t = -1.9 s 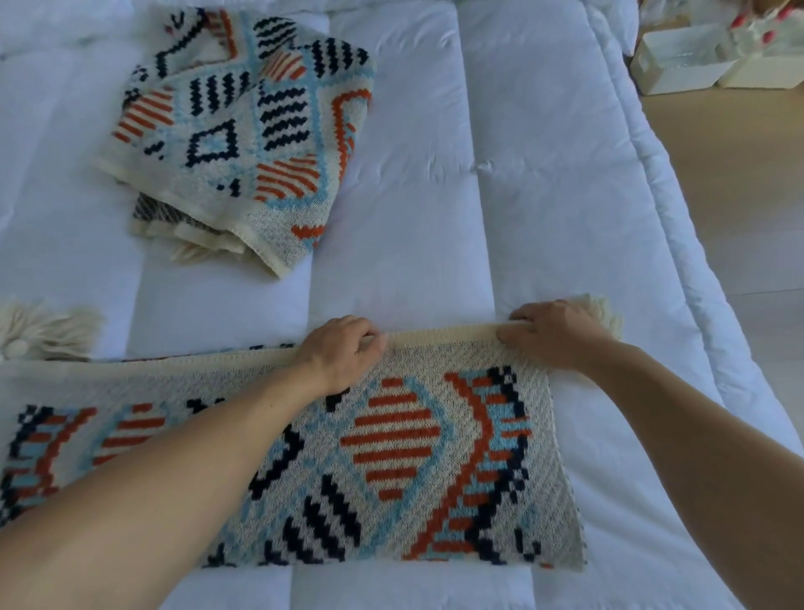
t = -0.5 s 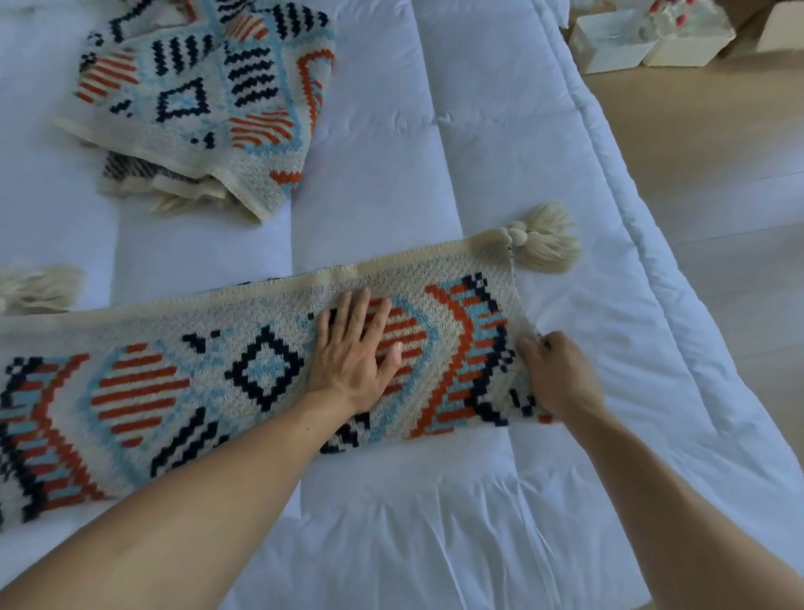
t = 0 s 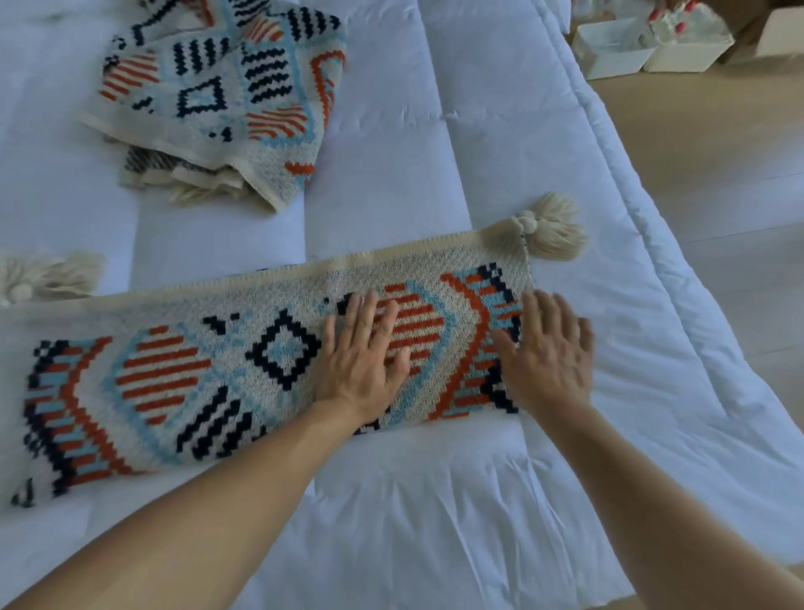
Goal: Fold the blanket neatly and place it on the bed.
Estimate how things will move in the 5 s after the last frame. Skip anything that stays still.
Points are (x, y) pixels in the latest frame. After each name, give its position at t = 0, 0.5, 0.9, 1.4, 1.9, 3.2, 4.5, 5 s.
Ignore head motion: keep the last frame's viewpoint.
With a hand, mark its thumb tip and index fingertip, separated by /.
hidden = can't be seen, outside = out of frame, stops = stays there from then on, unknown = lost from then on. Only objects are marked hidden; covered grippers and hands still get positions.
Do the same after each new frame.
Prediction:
patterned knit blanket with tassels: (284, 358) (309, 357) (298, 366) (278, 372) (264, 365) (259, 366) (288, 356) (294, 355)
left hand: (405, 344)/(388, 295) (332, 364)/(312, 320) (259, 371)/(238, 329) (179, 397)/(152, 357) (74, 431)/(47, 397) (106, 364)/(64, 319) (423, 349)/(405, 300) (510, 399)/(524, 353)
right hand: (500, 326)/(528, 290) (399, 357)/(413, 311) (309, 356)/(321, 302) (251, 373)/(257, 329) (252, 372)/(257, 327) (243, 369)/(255, 324) (495, 300)/(524, 270) (504, 243)/(507, 250)

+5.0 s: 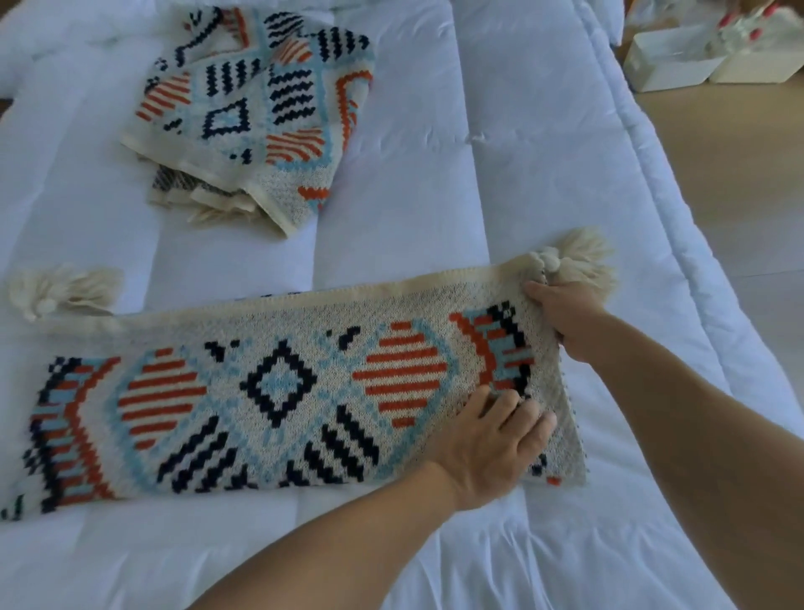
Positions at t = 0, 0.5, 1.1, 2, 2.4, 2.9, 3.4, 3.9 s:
patterned knit blanket with tassels: (286, 390) (279, 388) (140, 410) (75, 429) (81, 420) (87, 408) (129, 406) (131, 401)
left hand: (515, 461)/(535, 411) (507, 439)/(514, 414) (140, 456)/(124, 429) outside outside (25, 352)/(38, 365) (58, 306)/(65, 319) (37, 290)/(43, 297)
right hand: (522, 283)/(525, 290) (514, 269)/(517, 271) (191, 221)/(205, 221) outside/(19, 301) (6, 342)/(30, 348) outside/(37, 295) (83, 368)/(108, 315) (103, 367)/(129, 316)

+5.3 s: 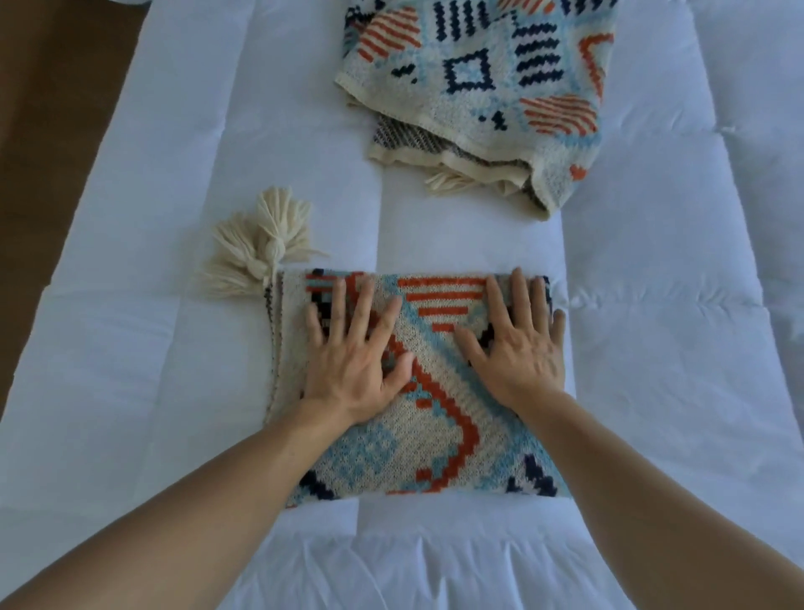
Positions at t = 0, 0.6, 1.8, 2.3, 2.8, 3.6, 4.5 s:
left hand: (408, 348)/(390, 290) (427, 428)/(425, 343) (342, 359)/(293, 344) (332, 337)/(316, 342) (319, 288)/(310, 321) (334, 350)/(309, 393) (323, 409)/(287, 419)
right hand: (460, 324)/(492, 274) (426, 437)/(436, 356) (480, 372)/(553, 319) (493, 376)/(512, 378) (510, 314)/(542, 324) (522, 336)/(541, 363) (536, 381)/(563, 405)

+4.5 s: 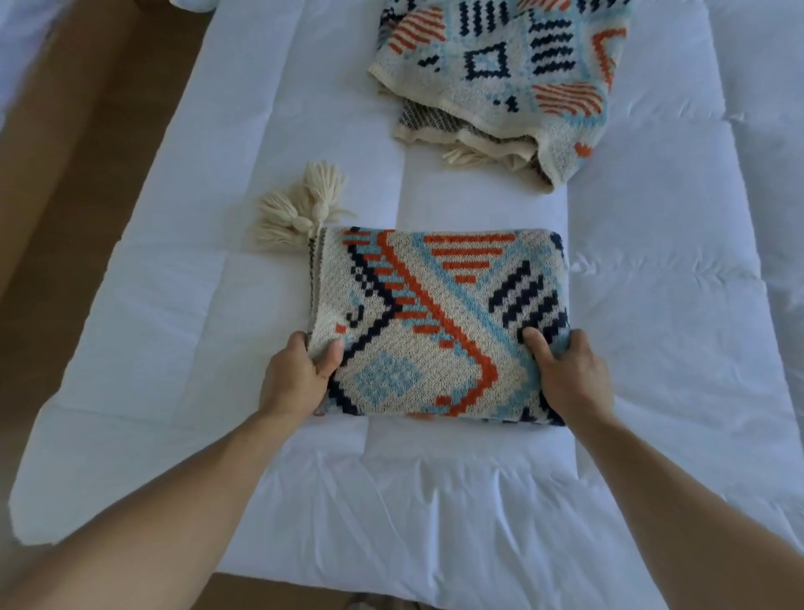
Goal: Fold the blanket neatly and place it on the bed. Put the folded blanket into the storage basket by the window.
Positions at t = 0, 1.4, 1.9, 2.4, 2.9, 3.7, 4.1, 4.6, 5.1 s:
patterned knit blanket with tassels: (440, 325) outside hidden hidden hidden hidden hidden hidden hidden
left hand: (341, 339)/(310, 351) outside/(621, 42) unknown
right hand: (530, 327)/(556, 355) outside unknown

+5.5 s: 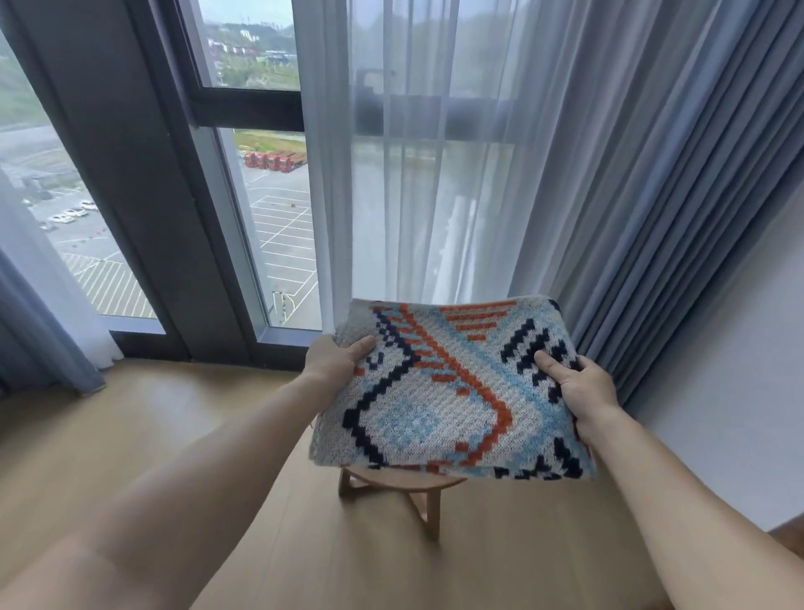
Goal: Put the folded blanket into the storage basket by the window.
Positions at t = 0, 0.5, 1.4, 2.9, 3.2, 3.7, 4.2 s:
patterned knit blanket with tassels: (452, 387) (463, 366) (416, 382) (407, 402) (407, 405) (406, 399) (406, 408)
left hand: (378, 337)/(361, 347) (406, 319)/(392, 323) (375, 341)/(363, 348) (391, 386)/(374, 362) (391, 388)/(373, 364) (393, 364)/(374, 342) (392, 374)/(374, 354)
right hand: (530, 352)/(544, 355) (519, 331)/(531, 336) (461, 346)/(471, 357) (417, 394)/(436, 368) (415, 397)/(435, 369) (415, 372)/(431, 353) (415, 376)/(430, 361)

